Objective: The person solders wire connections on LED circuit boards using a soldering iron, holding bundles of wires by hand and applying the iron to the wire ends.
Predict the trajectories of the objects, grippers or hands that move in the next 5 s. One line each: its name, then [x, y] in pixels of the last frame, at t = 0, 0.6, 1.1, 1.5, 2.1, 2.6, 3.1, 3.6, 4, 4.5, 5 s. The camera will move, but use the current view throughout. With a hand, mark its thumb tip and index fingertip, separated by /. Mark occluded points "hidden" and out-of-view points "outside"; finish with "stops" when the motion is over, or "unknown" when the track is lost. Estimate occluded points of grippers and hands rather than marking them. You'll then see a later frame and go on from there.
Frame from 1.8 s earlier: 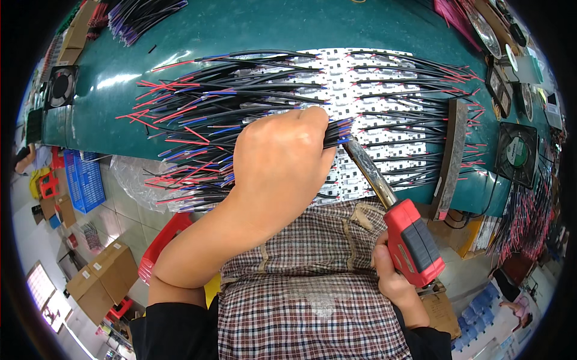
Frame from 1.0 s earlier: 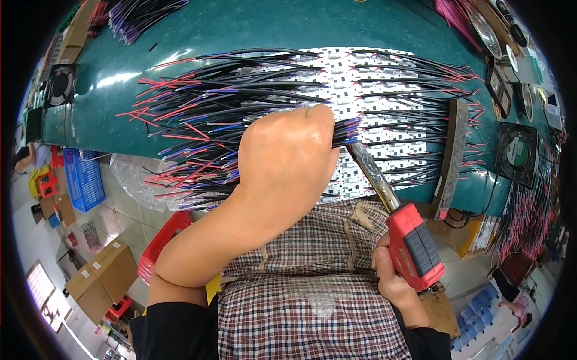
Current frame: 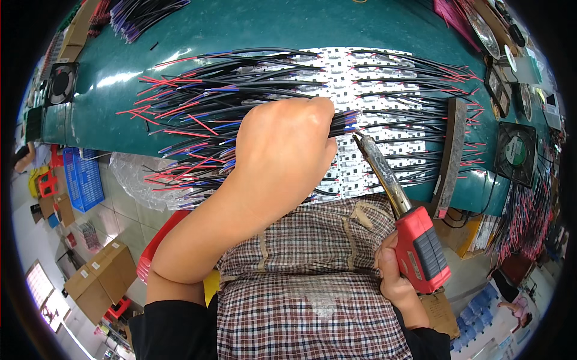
red soldering gun: [414, 230] [424, 234] [410, 238] [404, 232] [408, 235] [405, 234] [411, 238] [431, 237] [431, 245] [410, 240] [408, 237]
bundle of black wires with blue tips: [338, 124] [321, 97] [336, 139] [339, 143] [347, 140] [346, 138] [351, 140] [338, 119] [339, 139] [336, 155] [341, 159]
white LED board panel with wires: [343, 109] [346, 118] [346, 115] [346, 115] [346, 115] [346, 115] [346, 115] [352, 114] [354, 117] [347, 116] [347, 116]
left hand: [326, 133]/[315, 123] [330, 107]/[321, 89] [330, 146]/[318, 139] [330, 148]/[315, 146] [330, 148]/[316, 146] [331, 146]/[317, 140] [328, 148]/[323, 140] [338, 132]/[325, 119] [340, 137]/[334, 127] [331, 160]/[322, 151] [332, 165]/[324, 155]
right hand: [375, 254]/[379, 242] [381, 256]/[384, 244] [372, 262]/[378, 251] [369, 256]/[376, 247] [372, 258]/[377, 248] [371, 257]/[376, 247] [373, 261]/[378, 251] [393, 257]/[397, 245] [394, 263]/[397, 254] [372, 266]/[378, 253] [372, 263]/[378, 250]

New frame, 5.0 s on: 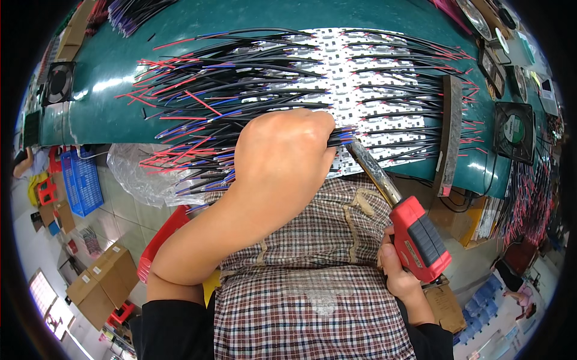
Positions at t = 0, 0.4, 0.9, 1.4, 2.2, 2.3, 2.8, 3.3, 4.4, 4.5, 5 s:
red soldering gun: [411, 221] [412, 224] [413, 224] [413, 226] [411, 225] [416, 228] [424, 227] [418, 226] [411, 233] stops
bundle of black wires with blue tips: [336, 138] [344, 136] [336, 129] [336, 129] [352, 138] [354, 138] [337, 126] [335, 118] [338, 152] [339, 153] [347, 153]
left hand: [328, 145]/[318, 135] [328, 146]/[321, 134] [330, 139]/[317, 128] [327, 140]/[317, 128] [328, 146]/[320, 139] [329, 145]/[320, 140] [335, 135]/[322, 125] [327, 125]/[322, 111] [327, 160]/[321, 149] stops
right hand: [375, 250]/[380, 236] [376, 252]/[381, 238] [376, 252]/[381, 239] [377, 253]/[381, 240] [375, 253]/[380, 238] [377, 256]/[381, 241] [390, 251]/[396, 232] [384, 250]/[391, 233] [376, 259]/[380, 248] stops

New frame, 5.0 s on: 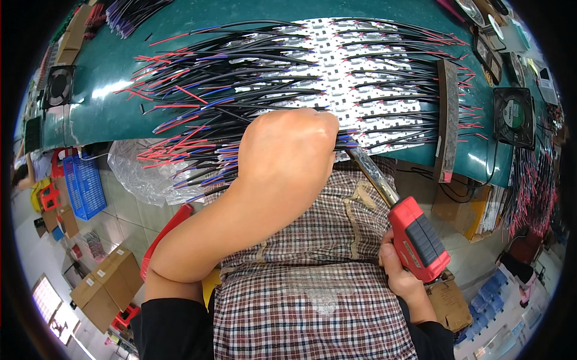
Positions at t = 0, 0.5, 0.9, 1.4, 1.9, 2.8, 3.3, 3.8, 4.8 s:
red soldering gun: [409, 221] [414, 223] [410, 220] [412, 226] [424, 222] [420, 230] [410, 230] [404, 226] [409, 228]
bundle of black wires with blue tips: [342, 140] [339, 133] [341, 134] [336, 125] [331, 116] [330, 142] [328, 145] [338, 145] [344, 142]

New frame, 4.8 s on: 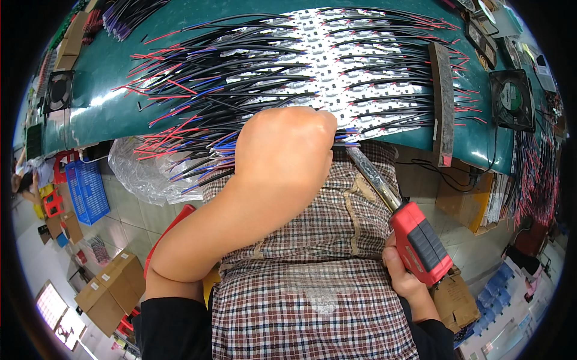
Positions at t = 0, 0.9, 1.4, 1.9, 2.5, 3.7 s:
red soldering gun: [411, 226] [424, 227] [464, 207] [497, 191] [483, 174] [441, 152]
bundle of black wires with blue tips: [340, 139] [347, 143] [325, 129] [267, 140] [270, 132] [316, 104]
white LED board panel with wires: [329, 70] [329, 70] [329, 70] [313, 69] [309, 62] [328, 60]
left hand: [320, 148]/[312, 141] [322, 152]/[316, 145] [313, 133]/[309, 124] [365, 150]/[353, 91] [361, 129]/[343, 115] [344, 114]/[335, 104]
right hand: [379, 253]/[383, 241] [388, 251]/[389, 237] [425, 226]/[429, 211] [462, 204]/[469, 191] [456, 188]/[456, 185] [373, 165]/[410, 138]

